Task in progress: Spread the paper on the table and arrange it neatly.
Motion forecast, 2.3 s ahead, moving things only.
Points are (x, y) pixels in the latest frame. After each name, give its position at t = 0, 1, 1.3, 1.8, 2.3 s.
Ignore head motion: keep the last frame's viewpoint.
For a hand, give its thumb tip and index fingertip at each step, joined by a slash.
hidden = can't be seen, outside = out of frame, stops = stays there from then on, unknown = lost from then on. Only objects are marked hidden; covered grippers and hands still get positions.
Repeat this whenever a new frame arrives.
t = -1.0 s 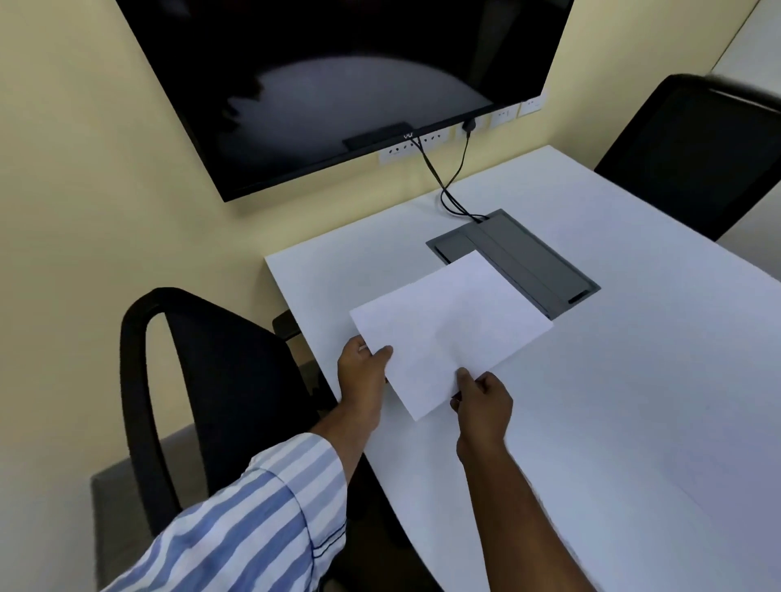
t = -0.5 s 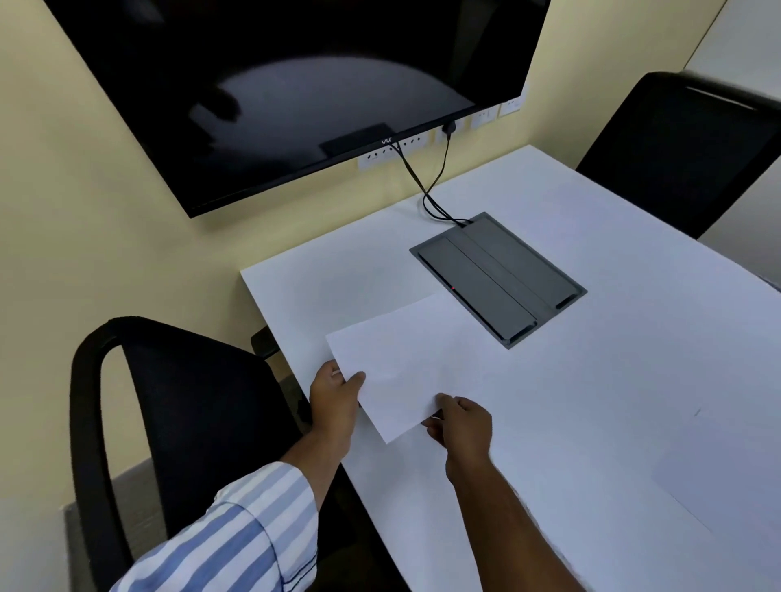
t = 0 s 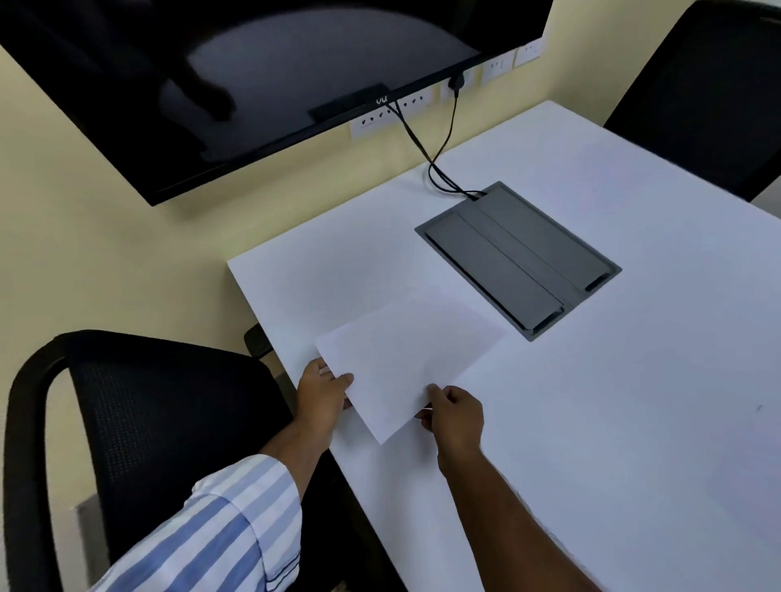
white sheet of paper: (408, 358) (389, 330) (388, 325) (389, 324) (395, 329)
left hand: (349, 377)/(340, 361) (356, 363)/(341, 328) (366, 375)/(344, 330) (366, 375)/(344, 330) (365, 360)/(345, 330)
right hand: (433, 393)/(439, 414) (423, 361)/(433, 341) (414, 363)/(431, 337) (413, 362)/(431, 337) (436, 374)/(459, 348)

